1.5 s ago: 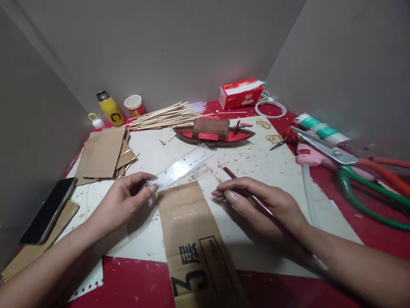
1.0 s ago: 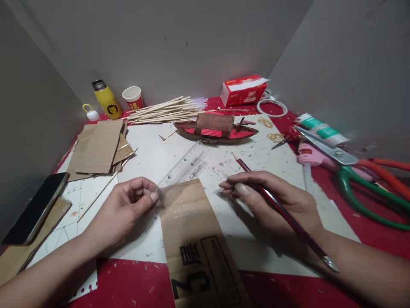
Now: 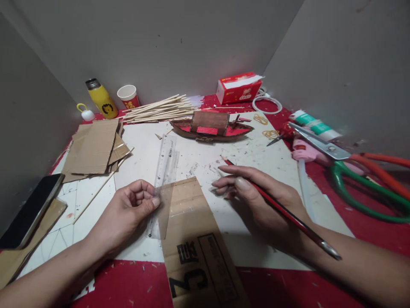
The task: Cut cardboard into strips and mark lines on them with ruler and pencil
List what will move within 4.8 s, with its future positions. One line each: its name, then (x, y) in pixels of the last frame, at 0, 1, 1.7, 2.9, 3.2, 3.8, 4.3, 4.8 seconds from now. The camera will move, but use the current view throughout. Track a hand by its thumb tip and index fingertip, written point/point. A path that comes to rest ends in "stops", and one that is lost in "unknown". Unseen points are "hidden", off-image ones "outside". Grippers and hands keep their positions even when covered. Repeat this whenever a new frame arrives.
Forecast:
clear plastic ruler: (163, 187) (170, 194) (169, 175) (170, 174) (174, 207) (173, 201) (174, 207) (175, 203)
red and black pencil: (278, 206) (301, 174) (239, 149) (235, 152) (240, 148) (263, 168) (254, 172) (252, 173)
left hand: (166, 198)/(155, 199) (170, 219)/(176, 212) (201, 233)/(202, 195) (204, 234)/(198, 204) (194, 214)/(193, 185) (178, 187)/(175, 164) (176, 189)/(168, 171) (170, 235)/(175, 191)
right hand: (232, 178)/(218, 171) (235, 167)/(218, 171) (201, 168)/(207, 170) (204, 173)/(206, 178) (203, 167)/(208, 171) (206, 161)/(198, 161) stops

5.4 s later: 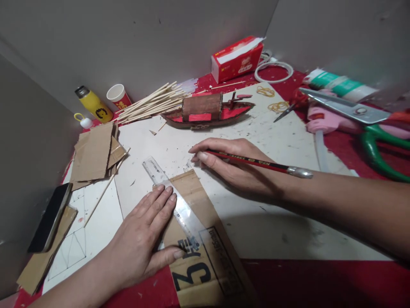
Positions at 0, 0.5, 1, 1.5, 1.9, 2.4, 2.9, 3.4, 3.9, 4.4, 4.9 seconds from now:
clear plastic ruler: (177, 202) (179, 199) (180, 194) (180, 193) (180, 193) (178, 194) (173, 195) (174, 196) (174, 195) (174, 196) (178, 195)
red and black pencil: (250, 162) (249, 164) (246, 164) (248, 164) (248, 163) (261, 157) (243, 165) (229, 172) (221, 180) (238, 171) (244, 166)

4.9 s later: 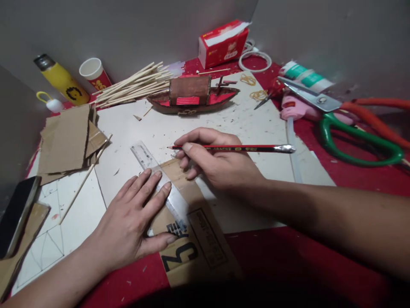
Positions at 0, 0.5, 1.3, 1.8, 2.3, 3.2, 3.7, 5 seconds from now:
red and black pencil: (231, 148) (225, 147) (225, 147) (226, 147) (226, 149) (223, 155) (210, 160) (221, 175)
left hand: (171, 232)/(170, 187) (168, 231)/(171, 185) (168, 234)/(170, 186) (169, 235)/(170, 185) (171, 235)/(170, 185) (173, 238)/(171, 185) (174, 238)/(170, 186) (175, 241)/(172, 188)
right hand: (182, 146)/(176, 147) (185, 149)/(176, 145) (186, 149)/(182, 151) (186, 151)/(181, 152) (185, 154)/(181, 157) (183, 163)/(178, 165) (177, 165)/(171, 169) (184, 177)/(181, 186)

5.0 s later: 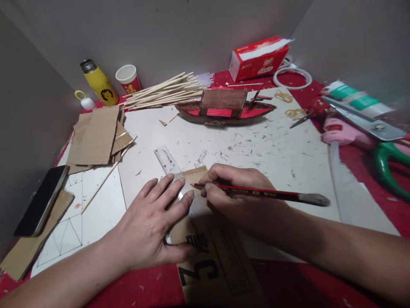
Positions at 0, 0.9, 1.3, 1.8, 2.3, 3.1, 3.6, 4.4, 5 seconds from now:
red and black pencil: (258, 192) (292, 199) (244, 186) (240, 187) (243, 190) (276, 211) (284, 224) (306, 188) (290, 161)
right hand: (211, 187)/(209, 196) (219, 191)/(213, 202) (201, 179)/(191, 182) (199, 178)/(191, 183) (200, 181)/(192, 185) (212, 192)/(209, 203) (218, 200)/(226, 215) (222, 166)/(208, 164) (213, 166)/(212, 177)

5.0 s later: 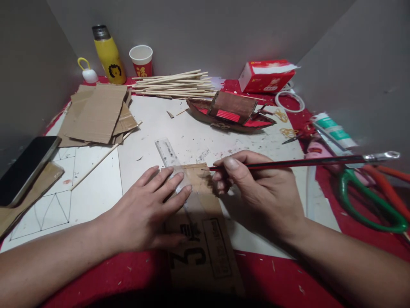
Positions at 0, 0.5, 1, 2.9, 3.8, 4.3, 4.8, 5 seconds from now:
clear plastic ruler: (183, 183) (185, 182) (181, 183) (192, 218) (185, 209) (180, 211) stops
red and black pencil: (298, 163) (264, 205) (196, 270) (293, 240) (291, 240) (260, 231) (256, 225) (258, 226)
printed cardboard strip: (197, 227) (197, 227) (192, 229) (227, 213) (227, 214) (224, 216) stops
left hand: (182, 238)/(189, 191) (183, 234)/(190, 184) (188, 224)/(190, 182) (165, 239)/(180, 222) (176, 258)/(188, 223) (188, 284)/(186, 224) stops
right hand: (222, 160)/(218, 171) (217, 186)/(209, 175) (174, 290)/(186, 221) (281, 235)/(247, 201) (274, 241)/(244, 202) (236, 220)/(219, 210) (231, 215)/(218, 206) (231, 215)/(216, 205)

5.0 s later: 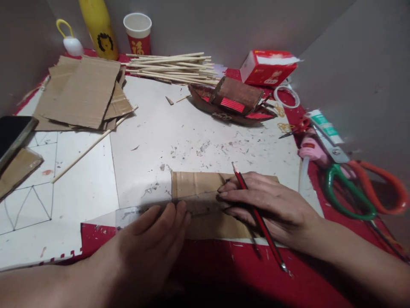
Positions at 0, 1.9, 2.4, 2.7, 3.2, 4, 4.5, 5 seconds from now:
clear plastic ruler: (177, 204) (173, 206) (169, 206) (168, 206) (168, 206) (173, 206) stops
red and black pencil: (261, 219) (292, 208) (237, 166) (229, 163) (230, 162) (260, 161) (274, 162) (284, 161)
left hand: (188, 279)/(186, 220) (192, 276)/(188, 220) (194, 272)/(188, 221) (193, 270)/(188, 220) (193, 269)/(189, 220) (194, 267)/(189, 221) (194, 270)/(189, 221) (194, 272)/(190, 222)
right hand: (231, 207)/(219, 198) (239, 202)/(211, 198) (183, 189)/(189, 197) (178, 190)/(186, 199) (180, 187)/(190, 199) (200, 182)/(209, 196) (209, 182)/(215, 194) (214, 180)/(222, 193)

